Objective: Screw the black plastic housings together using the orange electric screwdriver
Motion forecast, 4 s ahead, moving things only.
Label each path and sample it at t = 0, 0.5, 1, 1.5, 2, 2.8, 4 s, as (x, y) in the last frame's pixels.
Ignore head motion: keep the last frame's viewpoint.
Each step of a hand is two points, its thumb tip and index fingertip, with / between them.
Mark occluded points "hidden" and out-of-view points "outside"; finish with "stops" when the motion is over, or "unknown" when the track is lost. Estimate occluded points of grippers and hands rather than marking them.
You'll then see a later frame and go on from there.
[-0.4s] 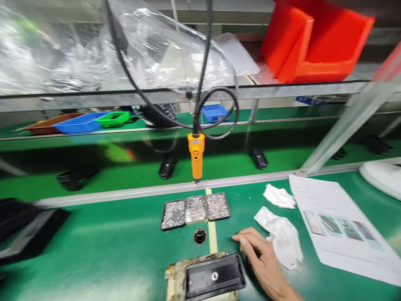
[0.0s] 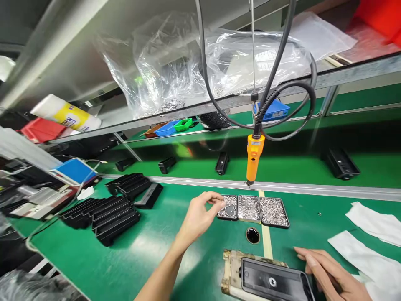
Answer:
orange electric screwdriver: (254, 156) (254, 156) (254, 156) (255, 160) (280, 169) (246, 204) (238, 214)
left hand: (224, 201)/(224, 201) (229, 206)/(229, 208) (231, 205)/(231, 208) (228, 210)/(231, 211) (229, 209)/(230, 211) (247, 248)/(248, 235) (248, 251)/(247, 230)

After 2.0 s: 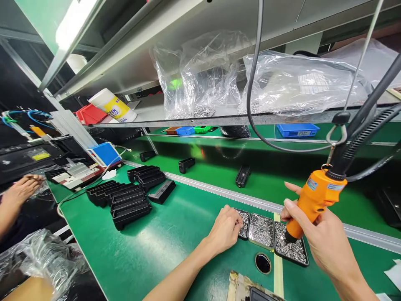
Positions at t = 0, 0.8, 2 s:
orange electric screwdriver: (313, 201) (278, 236) (264, 242)
left hand: (239, 226)/(241, 228) (257, 278)/(261, 263) (259, 282)/(260, 257)
right hand: (285, 202)/(287, 206) (283, 220)/(275, 220) (274, 224)/(267, 221)

